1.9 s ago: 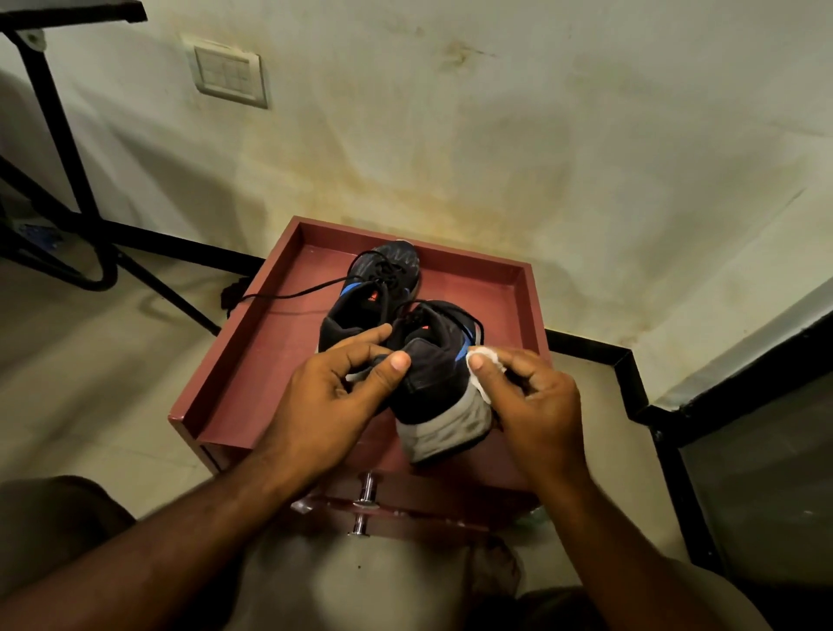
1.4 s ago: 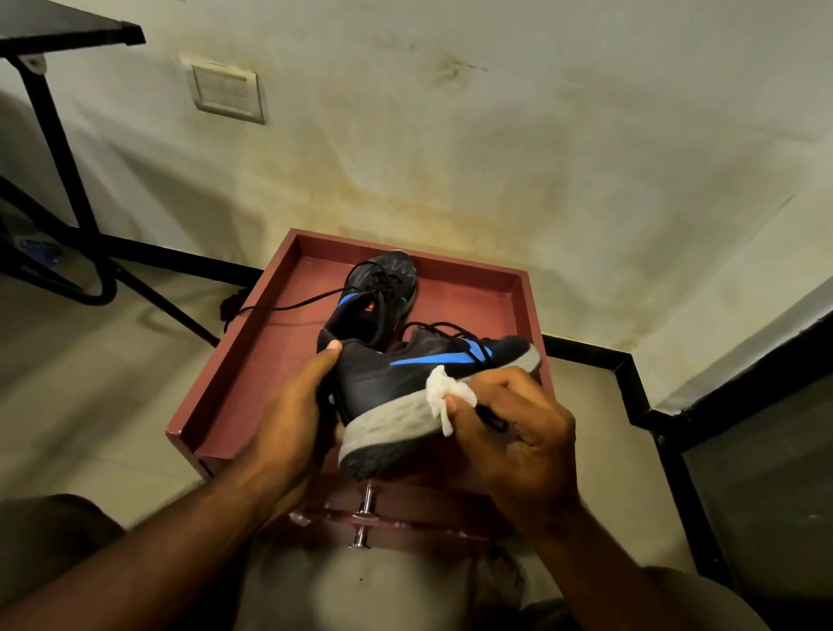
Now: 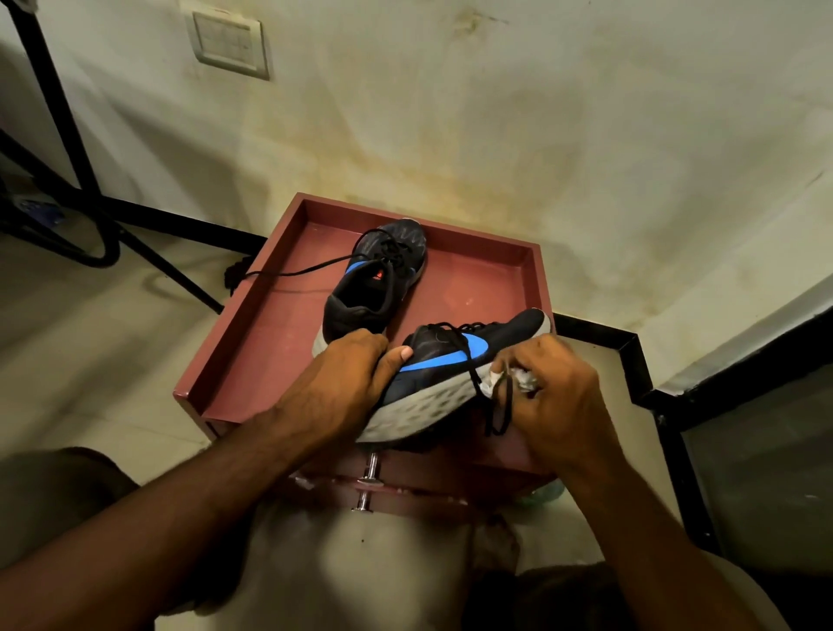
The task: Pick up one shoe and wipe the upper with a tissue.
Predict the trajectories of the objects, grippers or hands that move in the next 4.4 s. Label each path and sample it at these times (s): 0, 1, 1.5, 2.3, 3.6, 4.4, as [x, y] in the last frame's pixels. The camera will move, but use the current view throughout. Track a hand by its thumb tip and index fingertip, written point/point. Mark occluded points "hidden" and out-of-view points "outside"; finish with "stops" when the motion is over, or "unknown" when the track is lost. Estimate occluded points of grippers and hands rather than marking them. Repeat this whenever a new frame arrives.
black sneaker with blue swoosh: [442, 370] [453, 373] [451, 365] [421, 395] [338, 389] [326, 387]
crumpled white tissue: [506, 380] [428, 444] [429, 411] [489, 378] [493, 364] hidden
left hand: [404, 347]/[379, 377] [411, 355]/[385, 385] [409, 355]/[384, 384] [419, 381]/[433, 353] [435, 369]/[413, 375] [409, 348]/[389, 349]
right hand: [508, 376]/[498, 365] [408, 443]/[402, 437] [434, 407]/[431, 405] [467, 376]/[461, 375] [491, 362]/[492, 333] [420, 394]/[408, 386]

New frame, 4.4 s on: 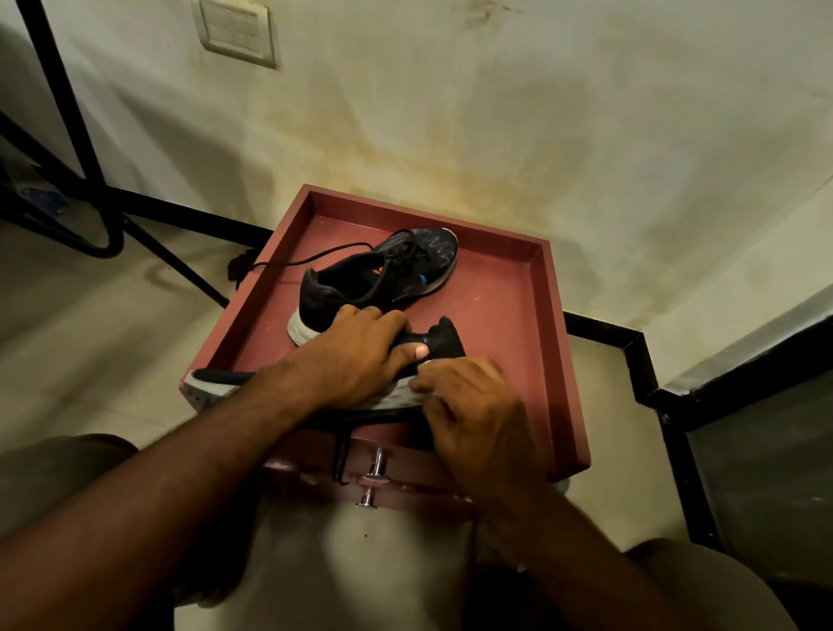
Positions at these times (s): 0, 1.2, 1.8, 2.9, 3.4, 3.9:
black sneaker with blue swoosh: [336, 383] [369, 418] [385, 411] [390, 440] [394, 436] [400, 385]
crumpled white tissue: hidden [485, 356] [427, 393] [456, 366] [491, 349] [528, 347]
left hand: [421, 344]/[400, 345] [427, 358]/[394, 346] [426, 363]/[408, 349] [451, 392]/[433, 368] [457, 392]/[438, 370] [450, 414]/[470, 393]
right hand: [432, 391]/[420, 384] [487, 358]/[489, 346] [428, 411]/[419, 398] [466, 379]/[456, 372] [511, 345]/[504, 339] [534, 336]/[530, 331]

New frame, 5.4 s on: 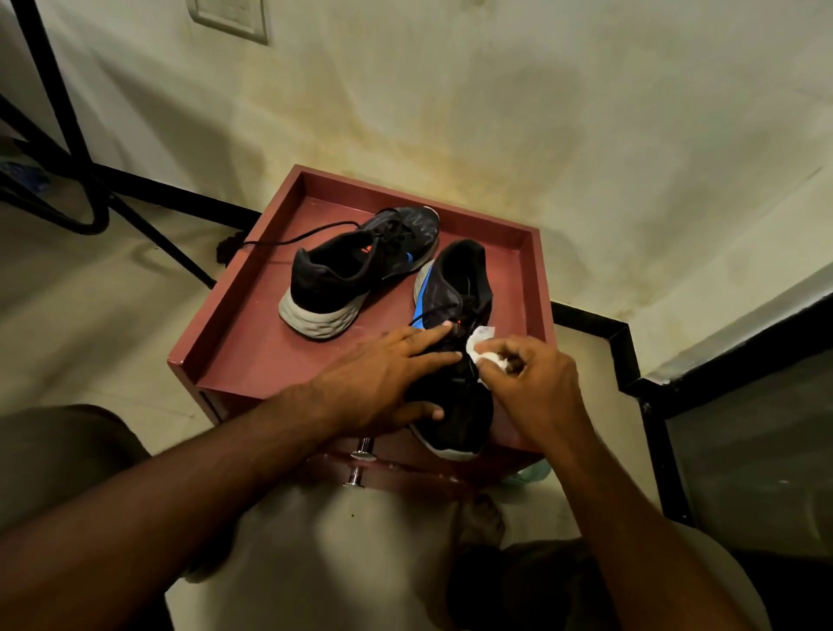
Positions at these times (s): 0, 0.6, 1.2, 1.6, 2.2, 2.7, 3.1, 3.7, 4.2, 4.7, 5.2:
crumpled white tissue: [484, 349] [460, 411] [480, 385] [479, 388] [496, 369] [499, 375] [492, 394] [472, 417] [466, 425] [473, 405] [468, 425]
left hand: [441, 412]/[460, 346] [449, 448]/[463, 357] [455, 448]/[463, 356] stops
right hand: [485, 359]/[479, 345] [461, 427]/[449, 432] [489, 394]/[487, 397] [490, 389]/[490, 395] [503, 372]/[493, 379] [510, 380]/[492, 376] [497, 390]/[496, 372] [464, 416]/[472, 404] [463, 413]/[468, 415] [467, 399]/[478, 397] [461, 412]/[469, 415]

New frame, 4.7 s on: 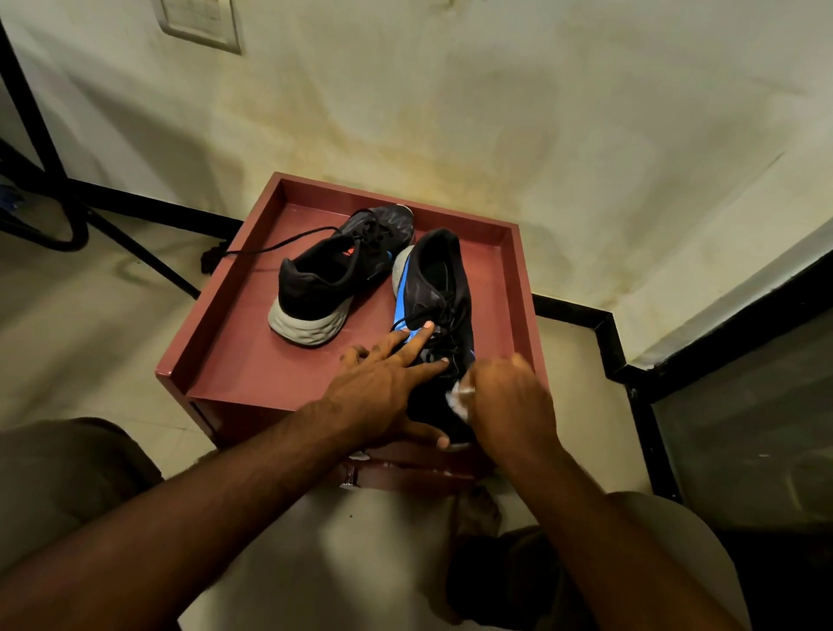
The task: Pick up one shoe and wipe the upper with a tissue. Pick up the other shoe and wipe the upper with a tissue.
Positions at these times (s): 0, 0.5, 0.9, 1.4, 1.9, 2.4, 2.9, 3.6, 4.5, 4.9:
black sneaker with blue swoosh: [435, 334] [433, 334] [439, 334] [430, 331] [431, 328] [441, 296] [437, 275] stops
black sneaker with blue swoosh: [340, 269] [340, 269] [340, 269] [340, 269] [340, 268] [301, 312] [303, 309] [343, 348] [347, 370] [357, 376]
crumpled white tissue: [459, 399] [455, 418] [462, 430] [467, 381] [422, 392] [460, 383] [454, 381] [500, 354] [420, 392] [446, 362]
left hand: [447, 443]/[449, 353] [447, 441]/[450, 355] [445, 443]/[451, 356] [452, 437]/[451, 352] [340, 311]/[323, 262] [337, 330]/[289, 308] [333, 310]/[305, 295] [351, 325]/[311, 323] [386, 404]/[368, 313] [396, 394]/[354, 321]
right hand: [454, 394]/[465, 391] [448, 406]/[456, 409] [450, 424]/[464, 428] [470, 365]/[480, 362] [421, 387]/[430, 394] [454, 371]/[457, 378] [448, 370]/[451, 376] [500, 342]/[498, 335] [424, 383]/[411, 380] [456, 375]/[454, 380]

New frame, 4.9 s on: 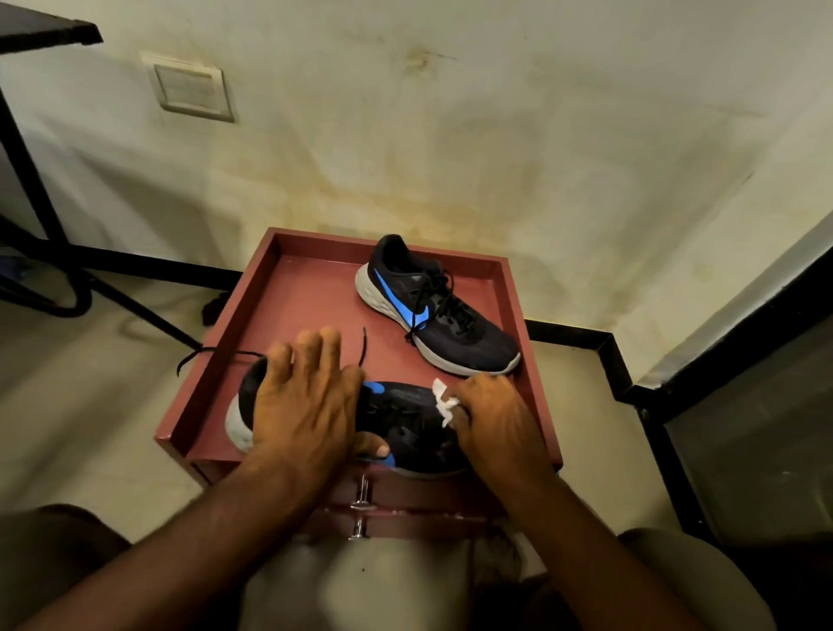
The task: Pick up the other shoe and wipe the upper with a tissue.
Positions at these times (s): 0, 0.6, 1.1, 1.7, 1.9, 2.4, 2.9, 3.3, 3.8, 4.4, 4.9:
crumpled white tissue: [445, 402] [444, 444] [427, 453] [453, 453] [484, 408] [424, 380] [434, 386] [455, 425] [472, 427] [463, 418] [466, 438]
left hand: [397, 440]/[351, 369] [411, 448]/[391, 382] [414, 444]/[390, 387] [408, 436]/[383, 385] [410, 438]/[384, 388] [415, 444]/[388, 388] [413, 446]/[382, 395] [413, 446]/[388, 394] [416, 448]/[392, 396] [416, 452]/[396, 389] [417, 449]/[401, 387]
right hand: [457, 414]/[455, 421] [450, 433]/[446, 438] [430, 442]/[430, 443] [457, 438]/[457, 436] [488, 399]/[492, 402] [440, 403]/[423, 373] [443, 384]/[435, 379] [474, 426]/[464, 422] [486, 421]/[481, 414] [478, 416]/[476, 411] [480, 435]/[477, 431]

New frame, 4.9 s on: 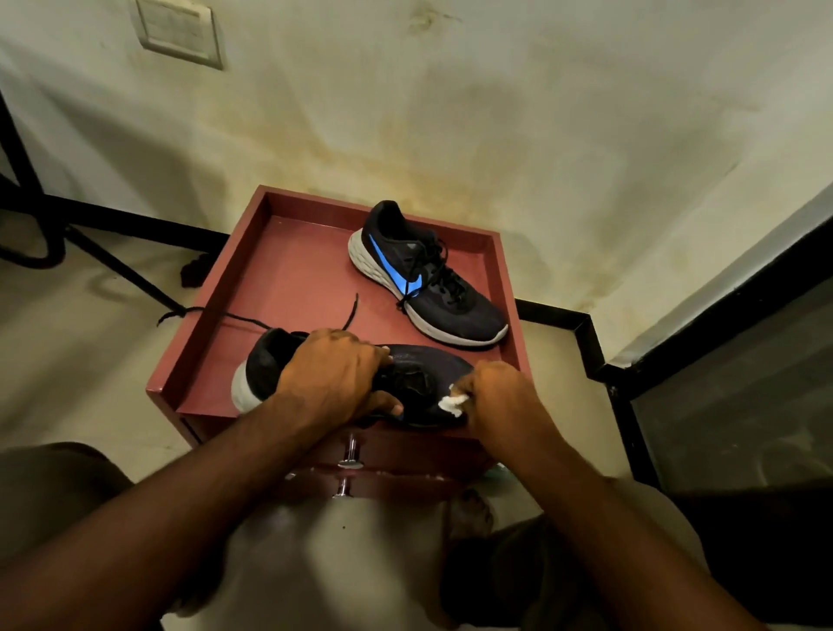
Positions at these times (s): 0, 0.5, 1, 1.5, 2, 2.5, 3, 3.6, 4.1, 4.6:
black sneaker with blue swoosh: [357, 383] [356, 383] [353, 367] [361, 373] [357, 369] [355, 370] [355, 371] [355, 367] stops
crumpled white tissue: [453, 403] [435, 409] [470, 356] [460, 360] [441, 335] [458, 350] [448, 344] [466, 354] [395, 329] [417, 403]
left hand: [408, 410]/[393, 353] [411, 412]/[389, 359] [365, 384]/[333, 333] [411, 398]/[365, 350] [396, 395]/[380, 305] [398, 391]/[380, 303] [396, 393]/[378, 305] [395, 388]/[376, 306] [392, 382]/[373, 303] [392, 382]/[375, 309]
right hand: [467, 400]/[463, 397] [458, 401]/[443, 399] [477, 360]/[475, 353] [466, 359]/[468, 358] [449, 343]/[454, 341] [462, 345]/[468, 346] [451, 342]/[451, 346] [470, 354]/[472, 362] [402, 331]/[399, 329] [419, 398]/[420, 401]

